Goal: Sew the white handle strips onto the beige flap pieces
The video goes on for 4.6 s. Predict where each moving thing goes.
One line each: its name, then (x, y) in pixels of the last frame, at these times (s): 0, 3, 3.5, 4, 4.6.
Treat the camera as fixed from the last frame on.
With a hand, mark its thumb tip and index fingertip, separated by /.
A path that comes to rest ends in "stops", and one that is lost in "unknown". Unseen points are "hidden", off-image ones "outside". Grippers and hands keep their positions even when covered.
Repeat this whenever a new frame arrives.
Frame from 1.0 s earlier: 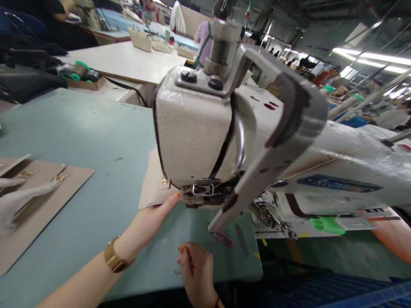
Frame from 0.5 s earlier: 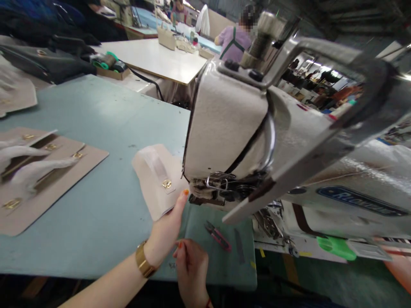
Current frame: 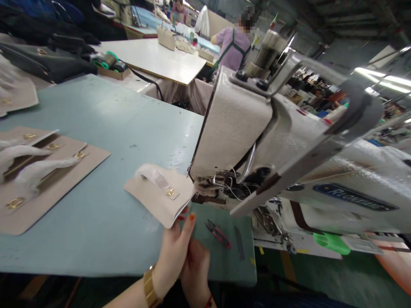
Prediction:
beige flap with white handle: (159, 192) (137, 177) (134, 174) (139, 178) (144, 182)
left hand: (189, 216)/(185, 205) (170, 175)/(169, 172) (160, 206)/(163, 198) unknown
right hand: (181, 244)/(177, 252) (194, 194)/(180, 210) (189, 194)/(179, 206) (194, 207)/(180, 218) (190, 248)/(181, 248)

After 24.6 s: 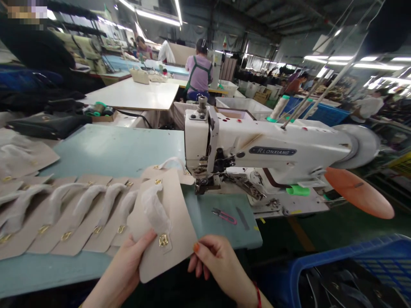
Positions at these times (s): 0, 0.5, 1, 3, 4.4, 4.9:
beige flap with white handle: (161, 222) (175, 180) (177, 183) (164, 174) (163, 206) (163, 206)
pink thread snips: (225, 216) (225, 216) (225, 216) (225, 216) (227, 211) (186, 188)
right hand: (193, 242)/(191, 262) (194, 192)/(193, 207) (195, 188)/(194, 199) (189, 187)/(183, 203) (233, 212)/(230, 213) (185, 193)/(187, 192)

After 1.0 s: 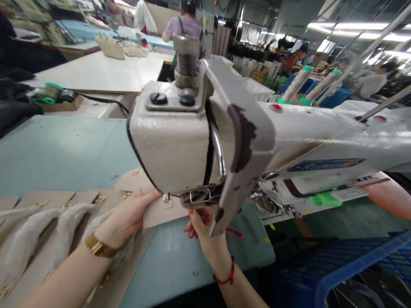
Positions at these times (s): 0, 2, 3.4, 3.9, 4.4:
beige flap with white handle: (164, 201) (143, 190) (145, 238) stops
pink thread snips: (234, 231) (234, 231) (232, 222) (176, 207) (229, 226)
left hand: (169, 193)/(159, 193) (165, 213)/(164, 225) unknown
right hand: (190, 208)/(189, 223) (181, 206)/(174, 233) (240, 227)/(235, 224) (176, 215)/(179, 211) (232, 232)/(230, 224)

